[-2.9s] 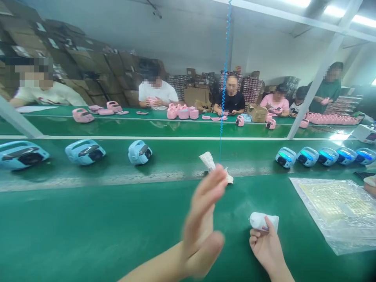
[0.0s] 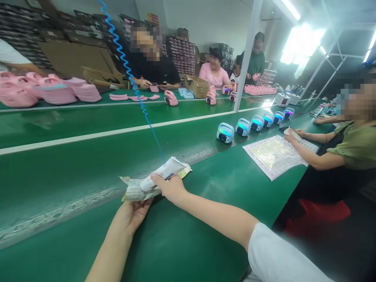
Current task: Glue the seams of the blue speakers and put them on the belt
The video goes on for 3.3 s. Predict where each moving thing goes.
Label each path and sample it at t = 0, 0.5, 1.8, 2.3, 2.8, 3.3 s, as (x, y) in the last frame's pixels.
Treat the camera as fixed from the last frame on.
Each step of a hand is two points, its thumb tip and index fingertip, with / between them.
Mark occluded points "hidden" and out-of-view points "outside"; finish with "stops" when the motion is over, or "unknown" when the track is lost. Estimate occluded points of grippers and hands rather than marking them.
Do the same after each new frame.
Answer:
white glue tube: (163, 173) (167, 173) (232, 163) (230, 169) (227, 170) (238, 172)
crumpled paper wad: (144, 190) (145, 190) (150, 184) stops
blue speaker with handle: (225, 133) (225, 133) (225, 133) (225, 133) (225, 133) (202, 168)
left hand: (142, 192)/(143, 179) (147, 191)/(145, 180) (77, 207)/(84, 204) (204, 135)/(205, 140) (207, 128)/(205, 125) (198, 160)/(193, 164)
right hand: (148, 176)/(150, 181) (155, 174)/(156, 181) (238, 155)/(231, 163) (229, 164)/(224, 171) (228, 163)/(221, 171) (239, 167)/(232, 172)

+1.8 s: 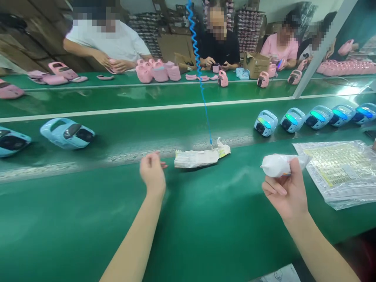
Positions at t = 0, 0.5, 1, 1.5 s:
white glue tube: (282, 164) (271, 167) (268, 166) (280, 175)
blue speaker with handle: (266, 124) (266, 124) (266, 124) (243, 159)
left hand: (158, 155)/(161, 154) (252, 122)/(251, 128) (256, 115)/(255, 111) (240, 147)/(235, 149)
right hand: (295, 158)/(279, 164) (272, 161)/(263, 166) (271, 160)/(260, 165) (285, 169)/(272, 171)

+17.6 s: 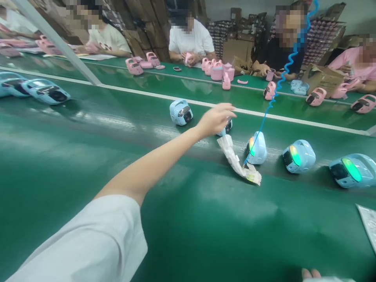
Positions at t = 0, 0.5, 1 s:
blue speaker with handle: (226, 125) (217, 132) (201, 144)
blue speaker with handle: (256, 148) (234, 135) outside
left hand: (223, 120)/(234, 117) (226, 137)/(226, 133) (185, 253)/(185, 242)

